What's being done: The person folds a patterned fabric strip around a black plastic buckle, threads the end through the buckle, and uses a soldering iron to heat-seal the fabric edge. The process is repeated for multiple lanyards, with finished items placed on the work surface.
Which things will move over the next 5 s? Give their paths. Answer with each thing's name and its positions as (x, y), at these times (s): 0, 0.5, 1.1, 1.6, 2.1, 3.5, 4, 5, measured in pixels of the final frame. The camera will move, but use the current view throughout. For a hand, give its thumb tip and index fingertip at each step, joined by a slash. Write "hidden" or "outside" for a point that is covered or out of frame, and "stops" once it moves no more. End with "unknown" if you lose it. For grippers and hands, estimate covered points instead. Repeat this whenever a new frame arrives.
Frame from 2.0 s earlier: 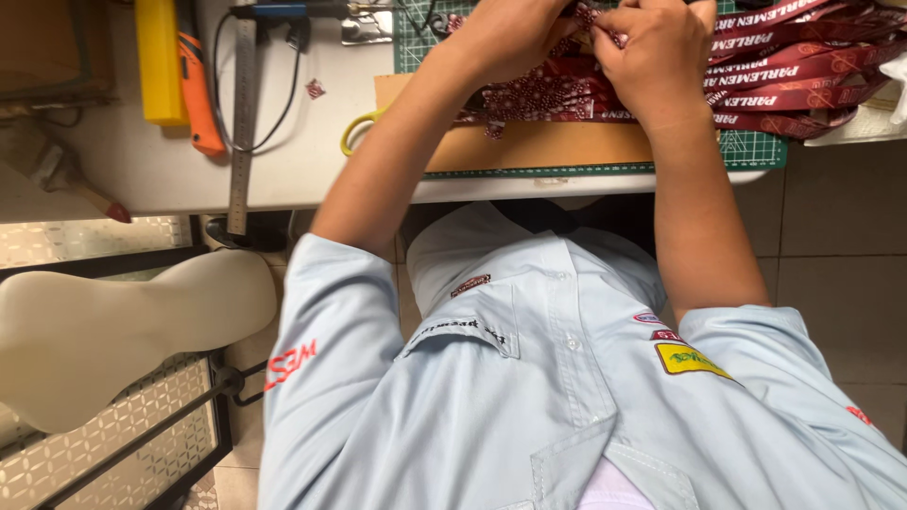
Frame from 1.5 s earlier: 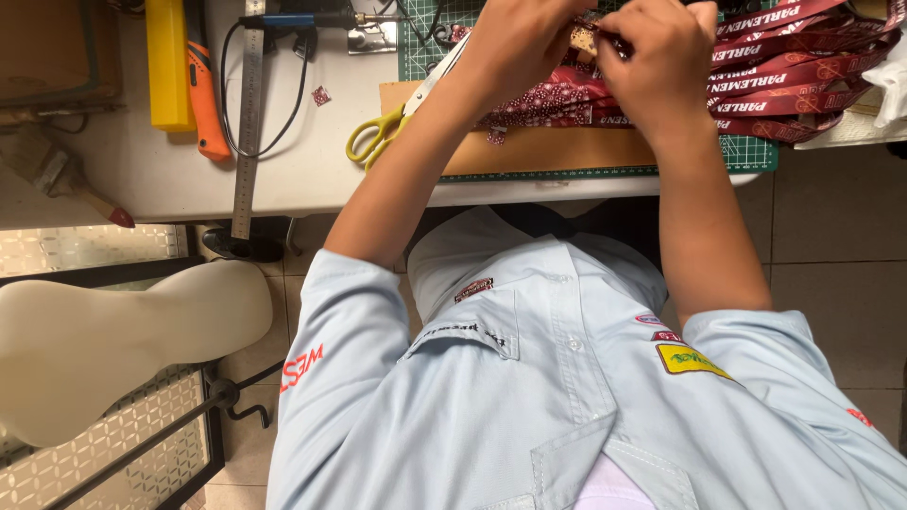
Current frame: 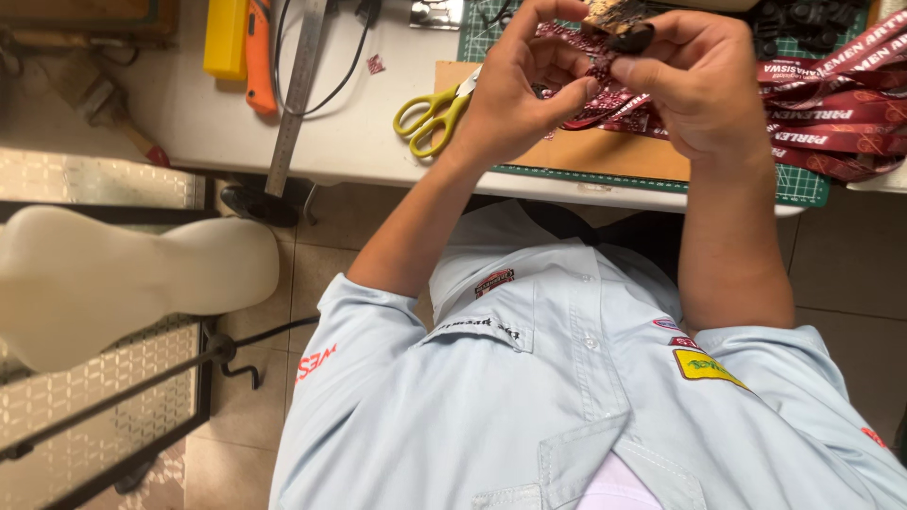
blue soldering iron: hidden hidden hidden (524, 121) (537, 129) (533, 123) (548, 76) (597, 73)
maroon patterned lanyard with black buckle: (604, 60) (608, 66) (635, 64) (648, 66) (652, 68) (664, 54) (635, 83) (655, 63)
right hand: (628, 62)/(628, 33) (627, 74)/(627, 54) (671, 53)/(668, 49) (671, 61)/(671, 59) (674, 65)/(674, 57) (685, 46)/(680, 45) (640, 94)/(647, 85) (662, 84)/(681, 40)

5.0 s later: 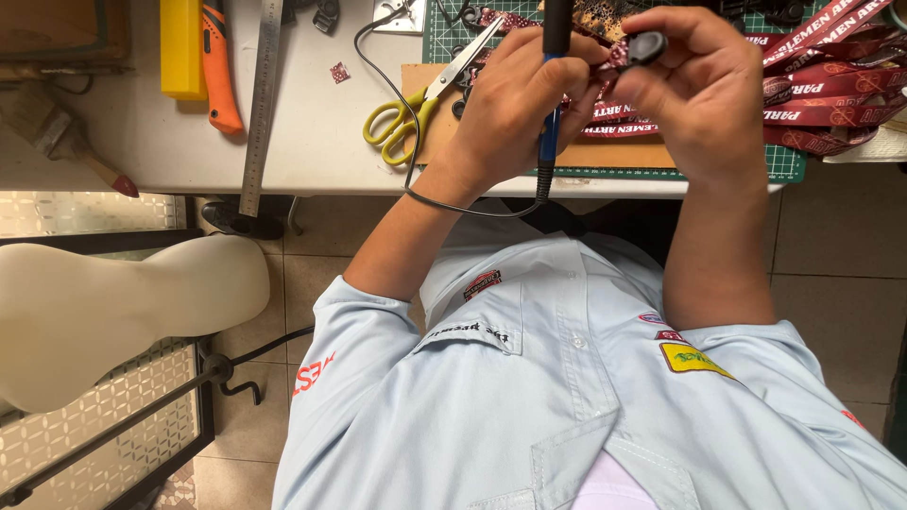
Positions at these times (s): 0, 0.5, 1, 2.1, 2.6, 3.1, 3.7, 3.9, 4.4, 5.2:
blue soldering iron: (553, 78) (525, 65) (522, 60) (484, 100) (503, 133) (518, 137) (519, 127) (508, 123) (549, 64) (541, 79)
maroon patterned lanyard with black buckle: (612, 61) (610, 63) (610, 58) (649, 26) (645, 35) (644, 38) (630, 48) (644, 31) (625, 72) (624, 44)
left hand: (596, 82)/(579, 78) (590, 68)/(555, 51) (587, 59)/(564, 43) (526, 101)/(517, 28) (550, 119)/(543, 82) (565, 118)/(557, 84) (575, 102)/(560, 73) (556, 113)/(540, 72) (621, 90)/(578, 63) (625, 92)/(567, 70)
right hand: (622, 82)/(637, 33) (640, 66)/(638, 44) (633, 56)/(631, 51) (683, 20)/(689, 19) (674, 29)/(677, 33) (668, 28)/(673, 32) (659, 42)/(660, 41) (668, 28)/(671, 27) (649, 67)/(655, 54) (642, 40)/outside

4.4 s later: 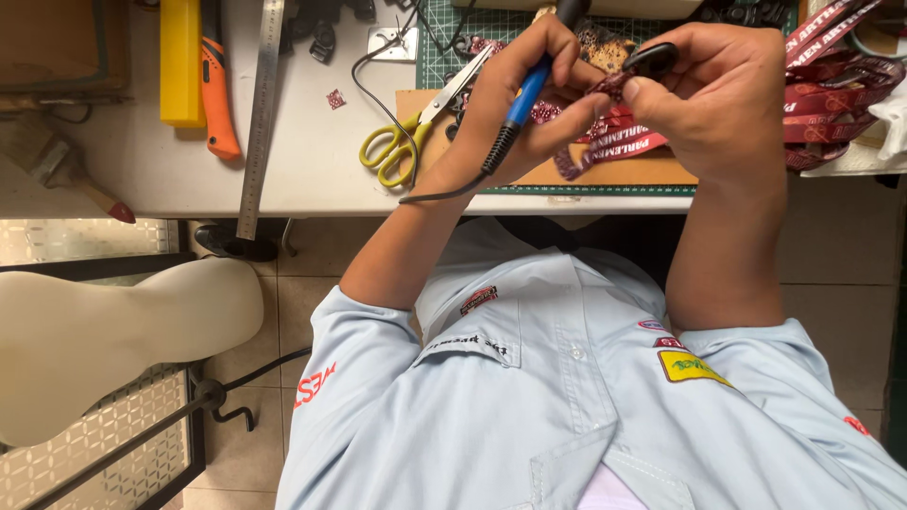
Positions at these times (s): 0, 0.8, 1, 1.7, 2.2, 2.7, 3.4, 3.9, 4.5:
blue soldering iron: (536, 79) (529, 94) (534, 93) (437, 93) (505, 150) (525, 151) (490, 132) (532, 86) (482, 109)
maroon patterned lanyard with black buckle: (609, 85) (606, 59) (612, 55) (598, 68) (624, 54) (636, 56) (630, 52) (593, 95) (633, 49)
left hand: (605, 103)/(563, 78) (609, 104)/(552, 85) (597, 82)/(562, 86) (465, 76)/(491, 13) (535, 138)/(536, 106) (557, 138)/(555, 110) (537, 127)/(531, 84) (595, 99)/(555, 84) (526, 130)/(530, 21)
right hand: (633, 81)/(637, 68) (624, 55)/(636, 14) (622, 81)/(632, 29) (636, 66)/(635, 54) (654, 39)/(655, 20) (660, 43)/(671, 34) (658, 45)/(657, 47) (609, 100)/(606, 78) (662, 41)/(665, 30)

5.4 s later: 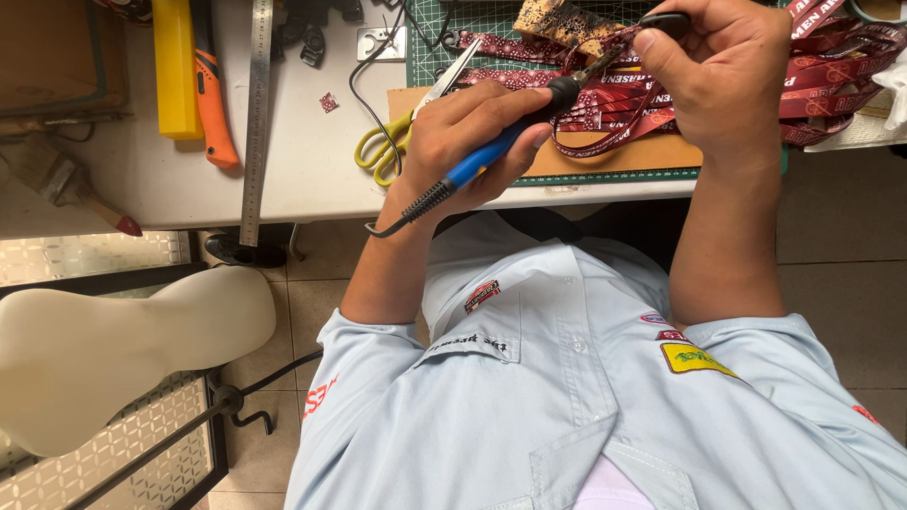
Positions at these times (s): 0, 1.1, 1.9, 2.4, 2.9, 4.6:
blue soldering iron: (503, 139) (515, 81) (511, 94) (465, 103) (493, 133) hidden
maroon patterned lanyard with black buckle: (615, 47) (587, 81) (581, 78) (641, 62) (631, 65) (557, 100)
left hand: (549, 129)/(542, 91) (582, 93)/(540, 76) (577, 83)/(551, 73) (493, 127)/(493, 11) (526, 121)/(519, 89) (454, 29)/(445, 15)
right hand: (640, 30)/(643, 28) (605, 74)/(605, 62) (605, 78)/(603, 48) (674, 18)/(668, 8) (666, 18)/(683, 2) (561, 45)/(557, 27)

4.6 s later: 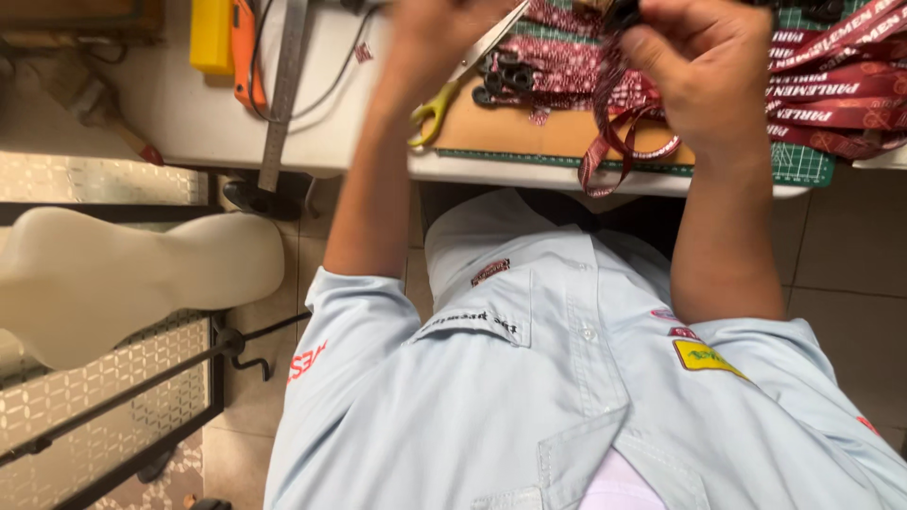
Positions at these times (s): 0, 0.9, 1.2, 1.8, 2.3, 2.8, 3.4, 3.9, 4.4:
maroon patterned lanyard with black buckle: (612, 85) (666, 45) (669, 65) (613, 52) (705, 63) (722, 69) (732, 54) stops
left hand: (511, 2)/outside (499, 0)/outside outside outside (424, 14)/outside (517, 53)/(512, 44) (638, 120)/(623, 104) (624, 136)/(616, 122) (556, 141)/(549, 125)
right hand: (623, 28)/(622, 8) (747, 71)/(748, 62) (827, 62)/(816, 71) (636, 82)/(631, 68) (864, 93)/(863, 97) outside (852, 62)/(852, 69) (854, 55)/(857, 65) outside

